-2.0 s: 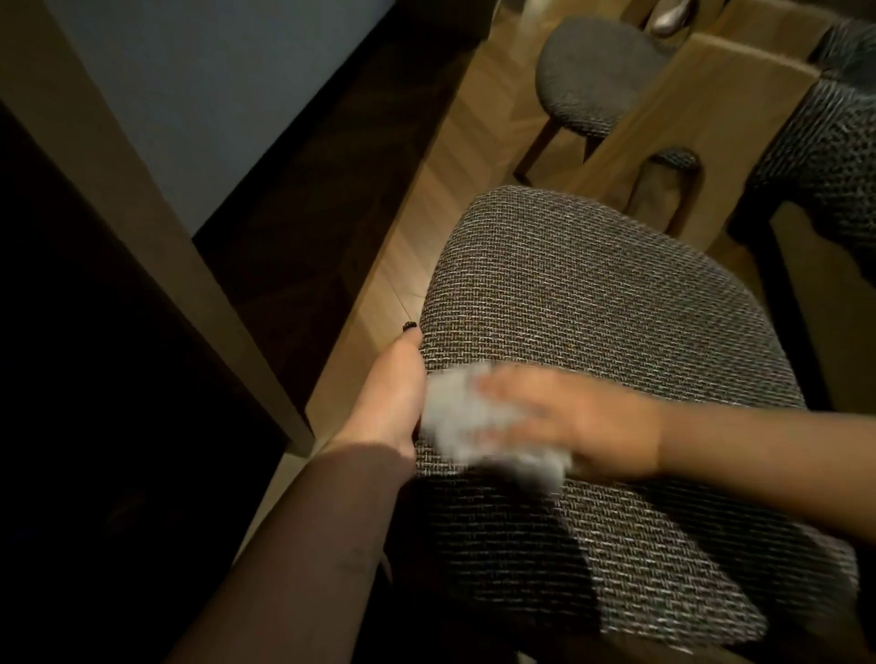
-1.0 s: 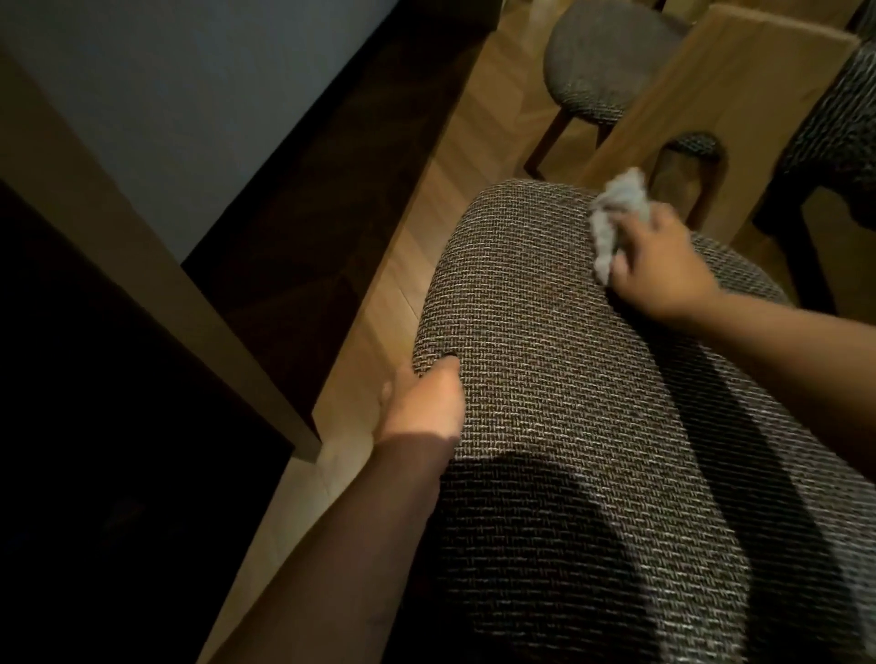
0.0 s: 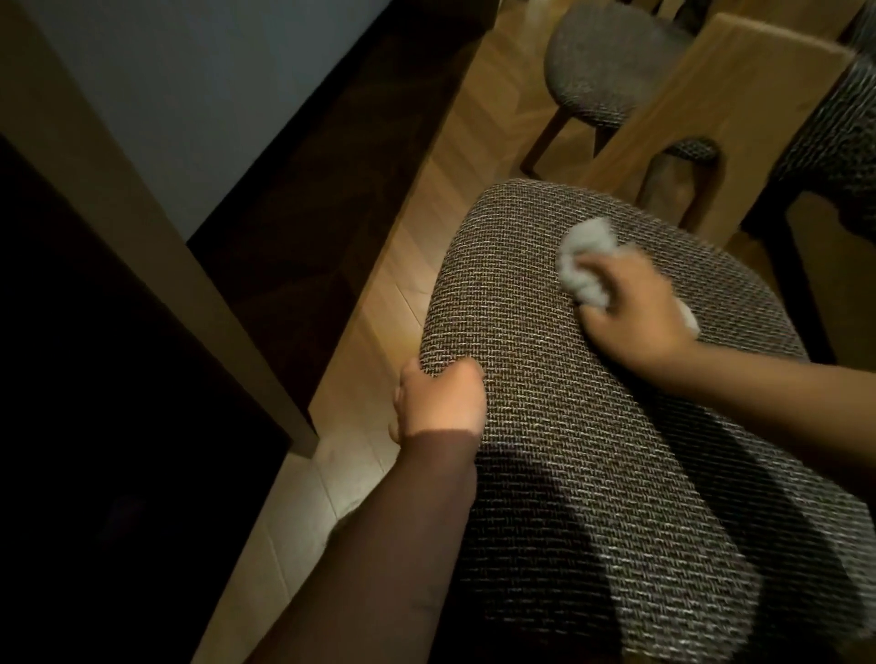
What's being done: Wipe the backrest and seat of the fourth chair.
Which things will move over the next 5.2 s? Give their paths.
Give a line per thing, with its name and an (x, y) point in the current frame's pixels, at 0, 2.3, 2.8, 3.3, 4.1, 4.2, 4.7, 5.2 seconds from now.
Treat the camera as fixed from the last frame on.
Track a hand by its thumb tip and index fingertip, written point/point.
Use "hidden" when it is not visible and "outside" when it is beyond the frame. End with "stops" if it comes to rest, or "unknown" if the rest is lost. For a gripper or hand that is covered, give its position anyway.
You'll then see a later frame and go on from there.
light grey cleaning cloth: (602, 270) hidden (756, 495) (836, 464) (657, 405) (634, 403) (758, 362) (833, 323)
left hand: (483, 369)/(455, 350) (562, 429)/(515, 330) (559, 455)/(527, 310) (575, 420)/(539, 256) (592, 415)/(554, 241) (588, 412)/(550, 245) (592, 409)/(549, 248) (590, 302)/(606, 189)

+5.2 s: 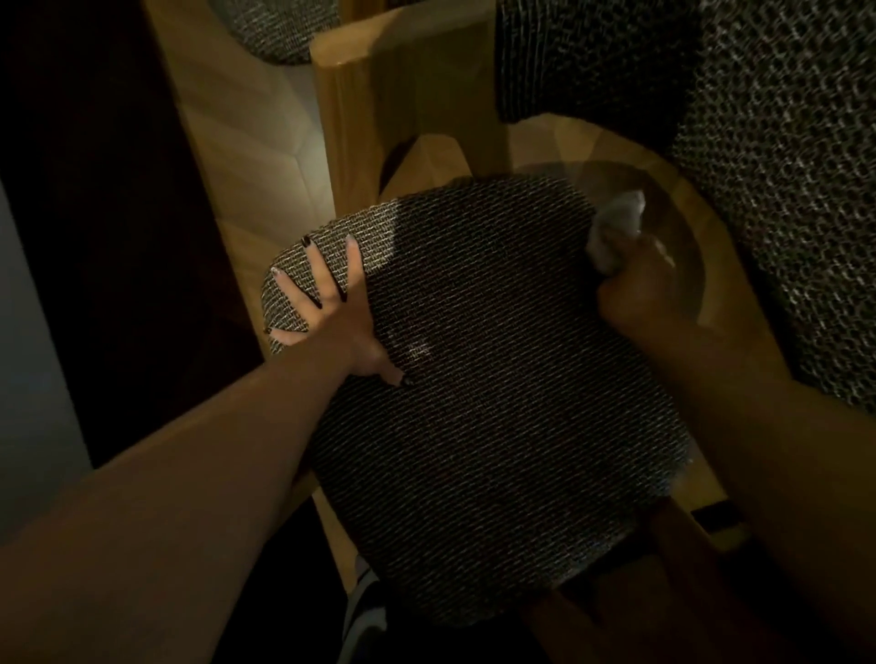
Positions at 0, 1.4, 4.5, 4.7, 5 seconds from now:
light grey cleaning cloth: (620, 233) (577, 213) outside (386, 2) (332, 71)
left hand: (410, 391)/(361, 238) (405, 382)/(334, 236) (407, 365)/(314, 236) (385, 288)/(281, 230) (358, 199)/(270, 157)
right hand: (608, 268)/(609, 215) (551, 195)/(586, 171) outside outside/(294, 21) (320, 71)/(276, 103)

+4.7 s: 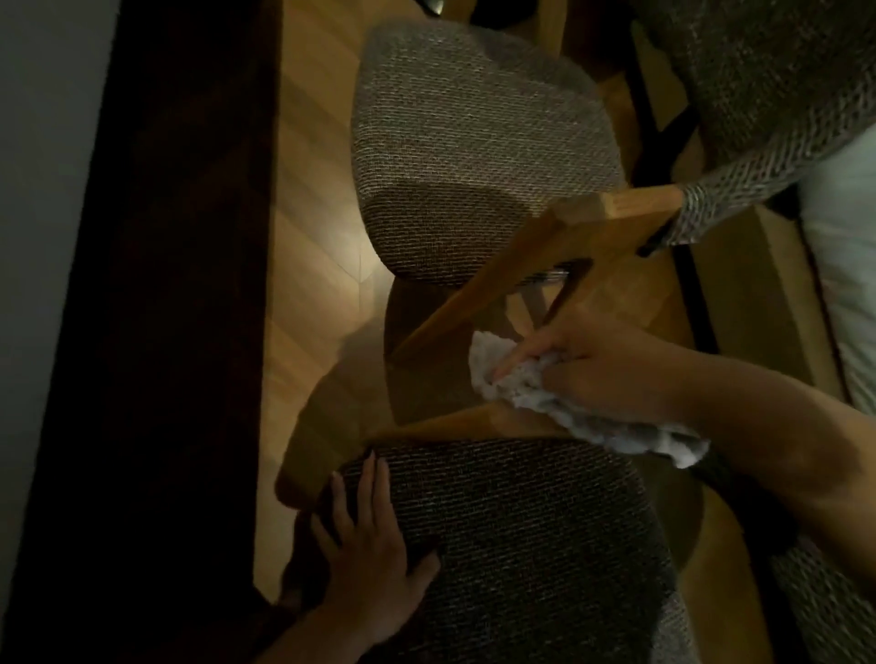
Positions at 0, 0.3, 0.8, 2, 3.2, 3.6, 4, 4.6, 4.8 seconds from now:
light grey cleaning cloth: (568, 404) (487, 396) (449, 404) (466, 405) outside outside outside outside outside
left hand: (448, 543)/(369, 459) (448, 447)/(376, 372) (456, 442)/(379, 361) (447, 444)/(421, 420) outside outside outside outside outside
right hand: (538, 371)/(483, 383) (472, 381)/(428, 402) (442, 400)/(408, 405) (489, 415)/(421, 400) outside outside outside outside outside

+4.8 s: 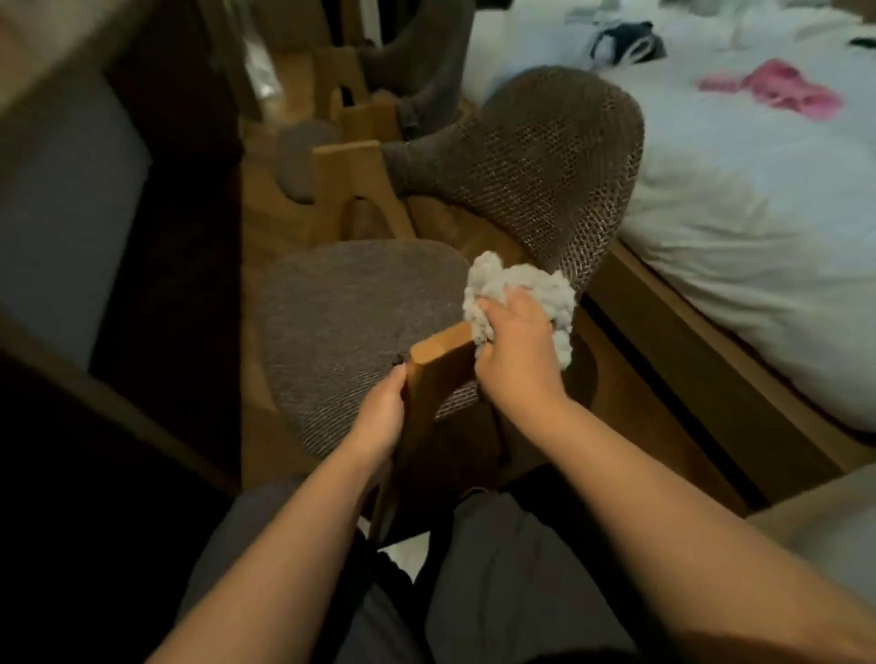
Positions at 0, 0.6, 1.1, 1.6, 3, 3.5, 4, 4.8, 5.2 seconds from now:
light grey cleaning cloth: (520, 301) (511, 325) (472, 380) (404, 462) (545, 397) (536, 379) (582, 332) (602, 260) (595, 306)
left hand: (406, 362)/(439, 371) (436, 311)/(445, 360) (454, 329)/(446, 349) (456, 329)/(444, 355) (576, 301)/(555, 281) (587, 298)/(553, 294) (542, 293)/(512, 314) (542, 290)/(514, 324) (542, 295)/(525, 319)
right hand: (490, 343)/(476, 295) (467, 376)/(491, 304) (410, 415)/(456, 361) (417, 441)/(403, 439) (528, 396)/(540, 383) (533, 364)/(527, 347) (588, 333)/(618, 311) (588, 284)/(599, 252) (601, 308)/(619, 282)

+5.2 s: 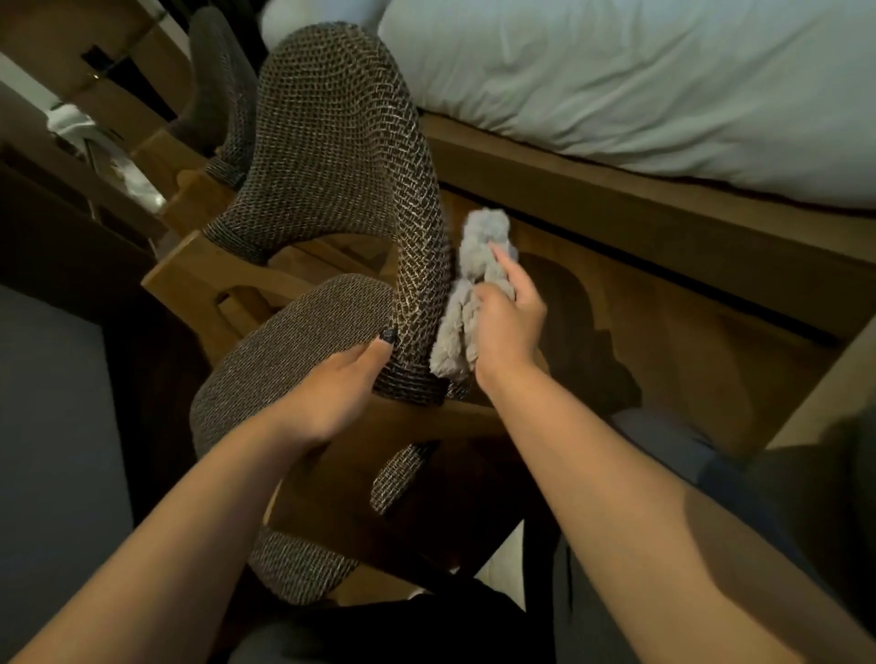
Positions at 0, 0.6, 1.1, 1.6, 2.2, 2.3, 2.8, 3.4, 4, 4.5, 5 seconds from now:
light grey cleaning cloth: (472, 290) (475, 252) (406, 70) (441, 108) (372, 56) (387, 104) (309, 20) (338, 106) (358, 167) (252, 103) (215, 202)
left hand: (389, 332)/(404, 354) (403, 201)/(409, 198) (325, 20)/(259, 6) (352, 35)/(279, 28) (348, 15)/(281, 45) (345, 11)/(280, 44) (250, 59)/(283, 101) (312, 50)/(258, 117) (310, 65)/(253, 112) (299, 66)/(254, 137) (298, 76)/(246, 128)
right hand: (479, 290)/(483, 246) (464, 230)/(457, 200) (408, 73)/(400, 30) (439, 108)/(420, 73) (383, 68)/(353, 38) (387, 108)/(364, 92) (340, 38)/(304, 19) (376, 187)/(377, 203) (337, 162)/(333, 178) (258, 107)/(222, 106) (231, 188)/(216, 211)

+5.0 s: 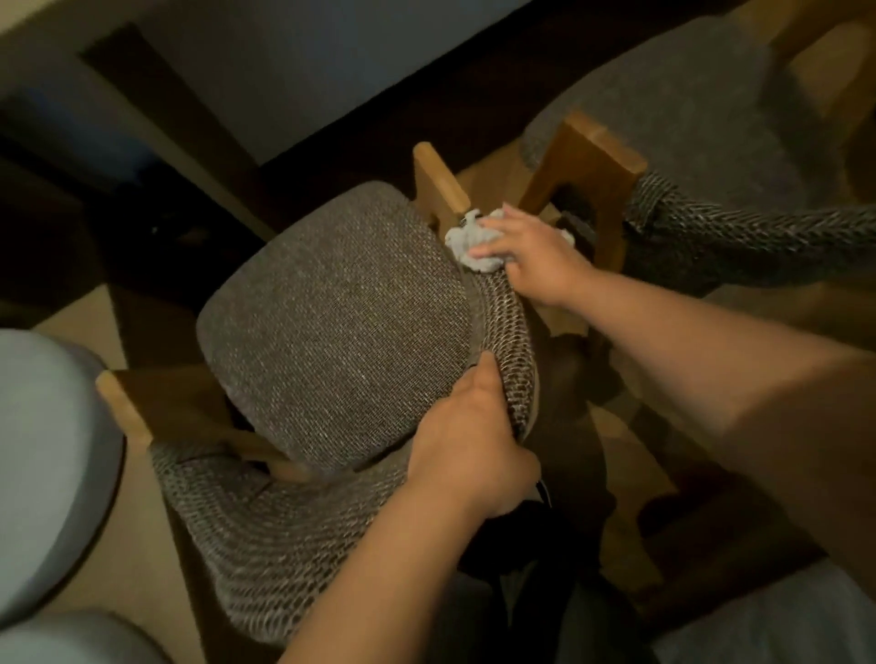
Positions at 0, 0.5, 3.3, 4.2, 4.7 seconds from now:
light grey cleaning cloth: (486, 242) (489, 287) (523, 425) outside (276, 630)
left hand: (518, 449)/(492, 335) (501, 496)/(486, 392) (485, 435)/(502, 434) outside (252, 632)/(245, 637)
right hand: (514, 260)/(472, 245) (516, 311)/(474, 305) (537, 399)/(533, 386) outside (224, 651)/(224, 620)

